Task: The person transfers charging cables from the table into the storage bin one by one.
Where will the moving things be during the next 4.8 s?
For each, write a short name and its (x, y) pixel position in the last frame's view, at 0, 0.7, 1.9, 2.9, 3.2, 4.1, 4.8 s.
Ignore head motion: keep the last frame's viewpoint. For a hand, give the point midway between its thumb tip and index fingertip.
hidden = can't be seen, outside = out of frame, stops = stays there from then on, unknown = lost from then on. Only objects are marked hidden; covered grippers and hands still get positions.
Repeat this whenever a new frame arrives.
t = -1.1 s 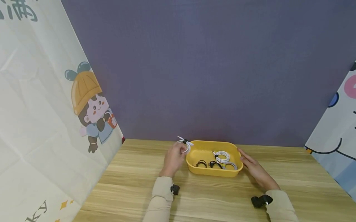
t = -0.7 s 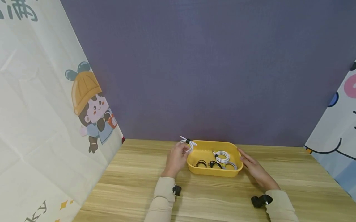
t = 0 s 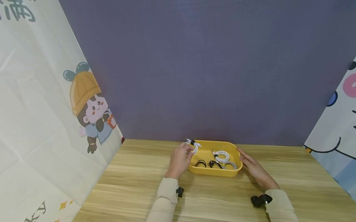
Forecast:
coiled white charging cable with black strap: (192, 147) (196, 151) (198, 154) (200, 158) (200, 158) (198, 157) (197, 157)
left hand: (195, 153) (200, 156) (198, 156) (197, 160) (197, 159) (196, 153) (189, 152)

